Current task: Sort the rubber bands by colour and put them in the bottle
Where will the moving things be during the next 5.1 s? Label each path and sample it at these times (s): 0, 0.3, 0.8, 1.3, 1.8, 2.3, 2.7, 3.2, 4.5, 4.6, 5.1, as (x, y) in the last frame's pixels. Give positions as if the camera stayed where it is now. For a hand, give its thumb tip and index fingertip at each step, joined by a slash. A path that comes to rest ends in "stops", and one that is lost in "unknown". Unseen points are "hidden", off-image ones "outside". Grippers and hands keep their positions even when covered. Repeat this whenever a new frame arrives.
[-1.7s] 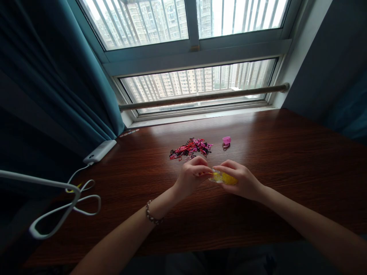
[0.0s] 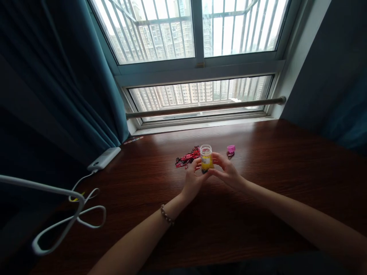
small clear bottle: (206, 159) (229, 148) (245, 146) stops
black rubber band: hidden hidden hidden hidden hidden hidden hidden hidden (180, 158) (188, 166) (187, 179)
left hand: (212, 171)/(207, 160) (216, 177)/(212, 164) (217, 181)/(219, 182) (217, 182)/(220, 183) (174, 157)/(175, 154) (177, 162)/(178, 161) (181, 165)/(181, 162) (178, 162)/(178, 161) (181, 161)/(180, 160) (188, 167)/(187, 167) (176, 162)/(176, 163)
right hand: (209, 169)/(208, 156) (227, 153)/(228, 149) (241, 145)/(246, 143) (241, 147)/(256, 136) (215, 158)/(210, 157) (212, 162)/(208, 162) (212, 164)/(203, 161) (213, 163)/(205, 160) (217, 157)/(212, 155) (218, 157)/(213, 157) (216, 159)/(213, 159)

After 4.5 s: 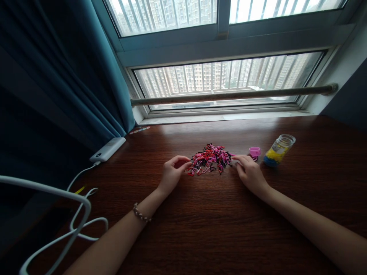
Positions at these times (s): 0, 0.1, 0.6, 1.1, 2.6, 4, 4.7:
black rubber band: (191, 162) (202, 176) (200, 195) stops
left hand: (192, 165)/(190, 163) (201, 176)/(199, 175) (185, 164)/(185, 164) (188, 167)/(189, 168) (188, 165)/(190, 162) (194, 172)/(195, 172) (191, 164)/(189, 165)
right hand: (238, 164)/(231, 160) (239, 163)/(233, 162) (237, 165)/(232, 165) (227, 187)/(218, 184) (228, 174)/(222, 172) (227, 178)/(217, 173) (231, 173)/(226, 174)

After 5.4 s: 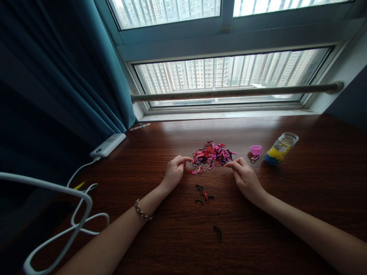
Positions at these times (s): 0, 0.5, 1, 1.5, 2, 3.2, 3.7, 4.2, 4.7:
red rubber band: hidden hidden hidden hidden hidden (220, 178) (218, 181) (204, 226) (204, 226)
left hand: (184, 162)/(192, 161) (189, 161)/(188, 156) (193, 163)/(192, 169) (206, 189)/(204, 188) (194, 165)/(194, 167) (191, 170)/(191, 170) (192, 164)/(192, 163) (204, 179)/(206, 180) (201, 172)/(199, 174)
right hand: (233, 169)/(225, 167) (231, 174)/(223, 171) (219, 207)/(206, 201) (221, 196)/(207, 193) (222, 193)/(212, 195) (225, 178)/(219, 178) (224, 186)/(217, 185) (220, 190)/(211, 183) (218, 178)/(214, 165)

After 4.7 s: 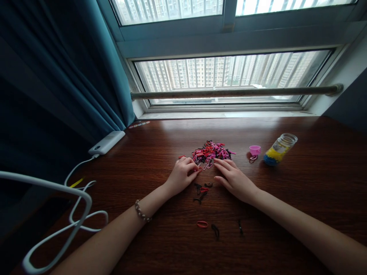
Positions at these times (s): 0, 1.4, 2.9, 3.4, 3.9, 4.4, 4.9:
red rubber band: hidden (196, 166) (208, 219) stops
left hand: (199, 171)/(198, 173) (197, 170)/(198, 171) (191, 165)/(193, 166) (193, 164)/(193, 165) (187, 162)/(187, 163) (184, 157)/(183, 158) (188, 159)/(189, 160)
right hand: (217, 177)/(213, 164) (223, 165)/(217, 153) (216, 175)/(213, 162) (223, 164)/(219, 158) (228, 158)/(230, 157) (228, 159)/(226, 157) (228, 160)/(225, 157)

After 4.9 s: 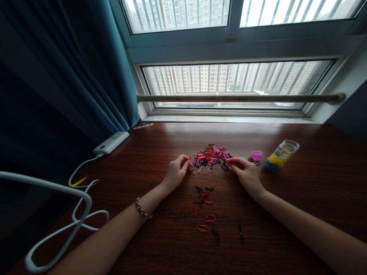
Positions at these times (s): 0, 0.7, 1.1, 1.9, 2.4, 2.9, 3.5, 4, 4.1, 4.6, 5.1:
left hand: (190, 161)/(191, 162) (198, 173)/(200, 173) (198, 171)/(199, 173) (191, 165)/(193, 164) (196, 167)/(197, 168) (196, 166)/(199, 166) (195, 158)/(196, 155) (193, 157)/(194, 156) (193, 156)/(193, 155) (193, 154)/(194, 154) (208, 175)/(212, 175)
right hand: (230, 164)/(227, 162) (217, 189)/(208, 178) (210, 182)/(205, 169) (220, 169)/(215, 169) (212, 208)/(204, 203) (227, 154)/(224, 149) (232, 151)/(228, 150) (231, 156)/(227, 156) (231, 157)/(227, 156) (217, 191)/(206, 188) (224, 162)/(219, 160)

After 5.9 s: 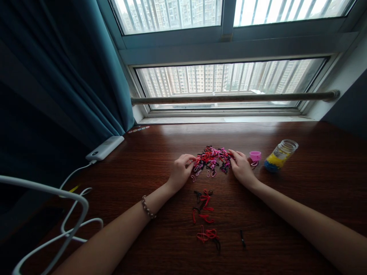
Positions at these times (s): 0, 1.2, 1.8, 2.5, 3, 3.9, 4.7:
red rubber band: hidden (190, 158) (189, 156) (189, 156) (220, 193) (218, 188) (218, 188)
left hand: (194, 162)/(198, 161) (191, 158)/(192, 155) (192, 157)/(191, 155) (192, 158)/(191, 155) (212, 192)/(218, 191) (195, 163)/(200, 159) (198, 165)/(203, 161)
right hand: (232, 158)/(228, 150) (228, 159)/(226, 155) (228, 160)/(222, 156) (219, 190)/(206, 186) (233, 162)/(222, 159) (234, 160)/(223, 153) (231, 158)/(225, 158)

